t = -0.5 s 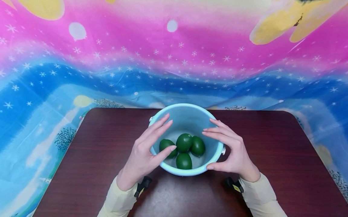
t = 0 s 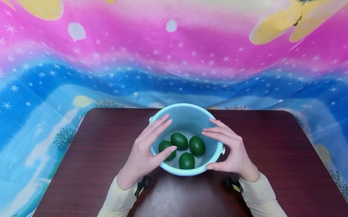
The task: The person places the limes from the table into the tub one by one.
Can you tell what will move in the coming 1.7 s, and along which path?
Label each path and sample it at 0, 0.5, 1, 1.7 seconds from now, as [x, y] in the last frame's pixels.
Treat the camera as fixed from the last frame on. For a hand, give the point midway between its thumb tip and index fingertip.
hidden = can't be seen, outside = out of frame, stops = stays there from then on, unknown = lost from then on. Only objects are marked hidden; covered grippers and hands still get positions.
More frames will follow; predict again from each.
left hand: [174, 135] [177, 135] [175, 135] [153, 124]
right hand: [206, 150] [206, 150] [206, 150] [217, 135]

